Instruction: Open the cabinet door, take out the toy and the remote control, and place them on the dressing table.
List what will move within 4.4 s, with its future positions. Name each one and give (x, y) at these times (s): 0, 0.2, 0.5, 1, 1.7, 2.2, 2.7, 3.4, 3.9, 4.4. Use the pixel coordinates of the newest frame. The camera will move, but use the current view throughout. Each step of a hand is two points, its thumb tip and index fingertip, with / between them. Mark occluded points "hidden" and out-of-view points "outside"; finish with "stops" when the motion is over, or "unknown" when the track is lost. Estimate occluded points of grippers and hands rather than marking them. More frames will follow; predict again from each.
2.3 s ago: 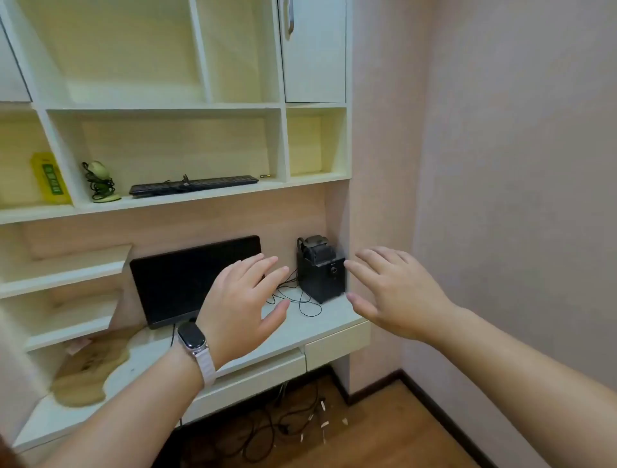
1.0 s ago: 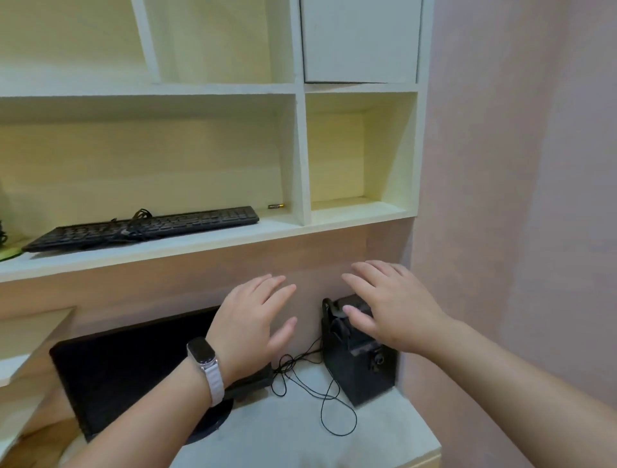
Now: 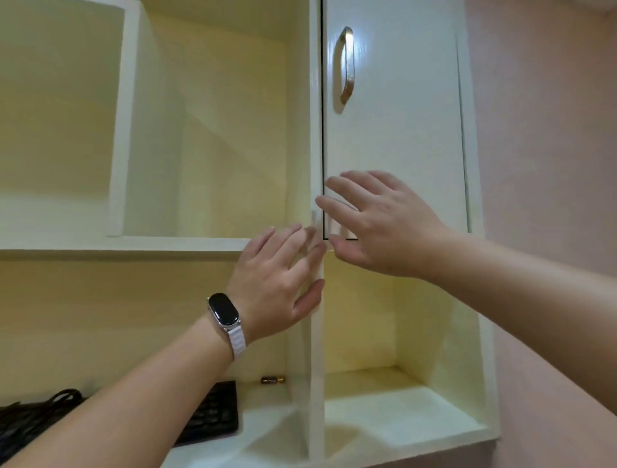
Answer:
white cabinet door with metal handle: (395, 114) (395, 114) (390, 123) (410, 89) (592, 72) (614, 62) (598, 102) stops
white and purple bubble gun toy: hidden hidden hidden hidden (369, 210) (369, 210) (369, 210) (361, 208) (386, 159) (469, 141)
black remote control: hidden hidden hidden hidden (342, 218) (342, 218) hidden hidden (361, 216) (394, 206)
left hand: (319, 274)/(317, 241) (319, 277)/(318, 242) (319, 277)/(317, 241) (316, 280)/(313, 248) (341, 299)/(328, 255) (341, 297)/(329, 256) (351, 212)/(335, 205) (331, 215)/(324, 210) (356, 203)/(352, 205) (372, 205)/(366, 213)
right hand: (331, 233)/(329, 198) (325, 236)/(313, 200) (333, 234)/(327, 206) (354, 228)/(349, 204) outside outside (413, 217)/(408, 191) (376, 224)/(384, 222) (407, 185)/(413, 183) (486, 192)/(495, 184)

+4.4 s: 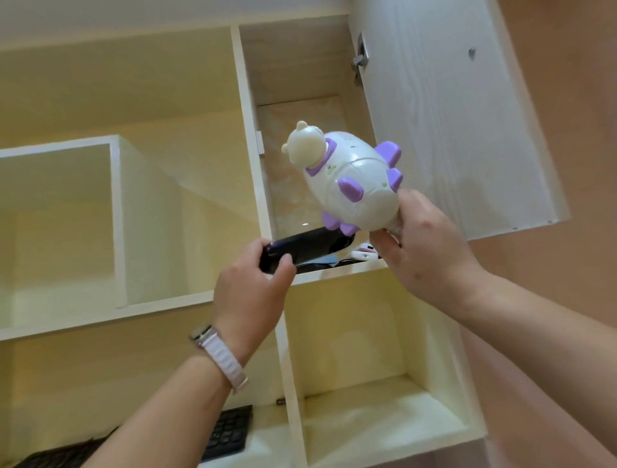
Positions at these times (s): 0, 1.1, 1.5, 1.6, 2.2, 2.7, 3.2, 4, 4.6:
white and purple bubble gun toy: (352, 183) outside hidden hidden hidden hidden hidden hidden hidden
black remote control: (307, 247) outside hidden hidden hidden hidden hidden hidden hidden
left hand: (285, 251)/(283, 258) outside outside unknown
right hand: (373, 222)/(381, 212) outside unknown

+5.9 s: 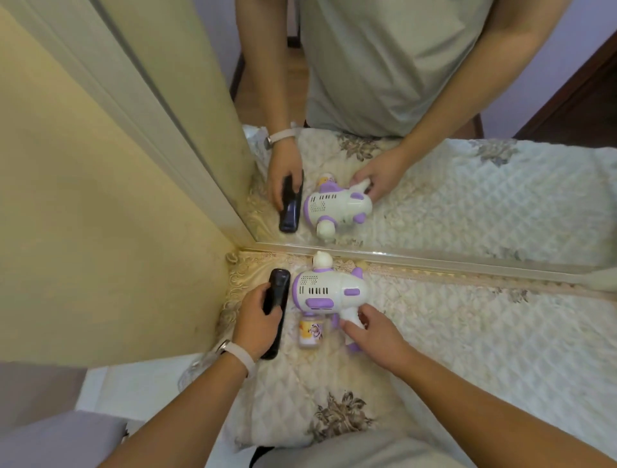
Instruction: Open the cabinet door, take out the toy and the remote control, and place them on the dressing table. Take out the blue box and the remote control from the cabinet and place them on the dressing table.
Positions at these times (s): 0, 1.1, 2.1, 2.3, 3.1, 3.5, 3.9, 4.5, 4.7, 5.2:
white and purple bubble gun toy: (331, 292) (381, 413) hidden hidden hidden hidden hidden hidden hidden hidden
black remote control: (276, 311) (311, 458) hidden hidden hidden hidden hidden hidden hidden hidden
left hand: (278, 305)/(277, 291) outside unknown
right hand: (341, 320)/(344, 318) outside unknown

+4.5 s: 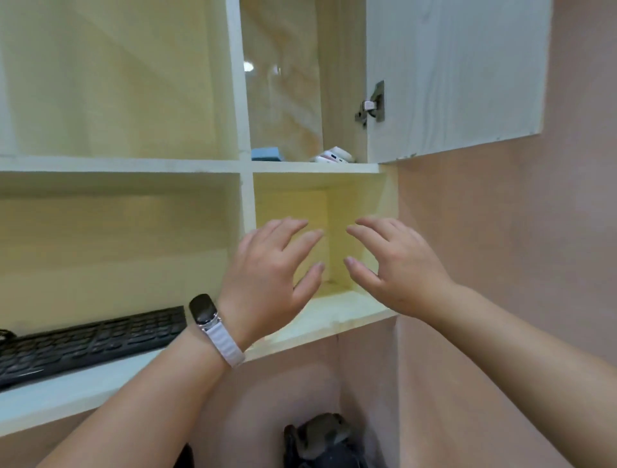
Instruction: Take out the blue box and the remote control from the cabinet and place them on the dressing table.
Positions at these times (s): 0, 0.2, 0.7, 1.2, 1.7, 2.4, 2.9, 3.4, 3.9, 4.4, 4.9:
flat light blue box: (266, 153) (266, 153) (266, 153) (282, 162) (301, 124) (303, 106) (307, 107) (300, 109) (315, 112) (332, 247) (339, 447)
white remote control with red face: (341, 153) (341, 153) (341, 153) (341, 153) (341, 153) (329, 152) (320, 151) (325, 143) (375, 127) (397, 282) outside
left hand: (316, 263)/(314, 235) (335, 198)/(329, 170) (301, 151)/(297, 135) (290, 165)/(277, 156) (293, 116)/(290, 112) (278, 128)/(278, 116) (277, 127)/(275, 117) (278, 128)/(277, 119) (309, 145)/(299, 128) (336, 283)/(332, 269) outside
right hand: (349, 257)/(353, 232) (347, 213)/(350, 189) (331, 186)/(331, 170) (329, 189)/(330, 169) (336, 178)/(326, 165) (314, 152)/(327, 162) (314, 163)/(308, 143) (329, 151)/(337, 147) (377, 115)/(394, 103) (401, 259)/(416, 249) outside/(423, 466)

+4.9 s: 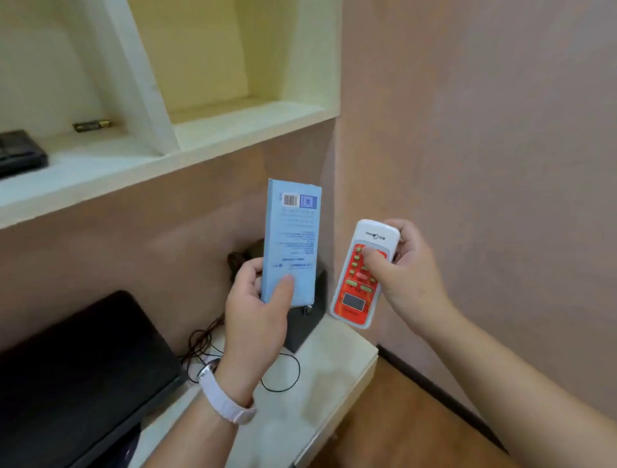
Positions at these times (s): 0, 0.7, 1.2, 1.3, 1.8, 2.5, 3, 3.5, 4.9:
flat light blue box: (291, 242) outside hidden hidden hidden hidden hidden hidden hidden
white remote control with red face: (364, 274) outside hidden hidden hidden hidden hidden hidden hidden
left hand: (289, 275)/(282, 266) outside unknown
right hand: (363, 250)/(374, 232) outside unknown

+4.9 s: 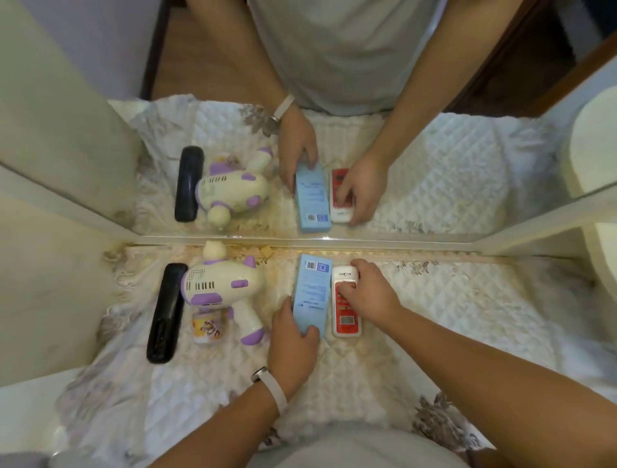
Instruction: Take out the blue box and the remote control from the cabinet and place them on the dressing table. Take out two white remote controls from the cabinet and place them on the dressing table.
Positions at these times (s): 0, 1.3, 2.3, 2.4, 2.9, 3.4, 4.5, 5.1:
flat light blue box: (312, 294) (378, 441) hidden hidden hidden hidden hidden hidden
white remote control with red face: (346, 301) (421, 440) hidden hidden hidden hidden hidden hidden
left hand: (311, 329)/(304, 302) outside unknown
right hand: (341, 282)/(352, 260) outside unknown

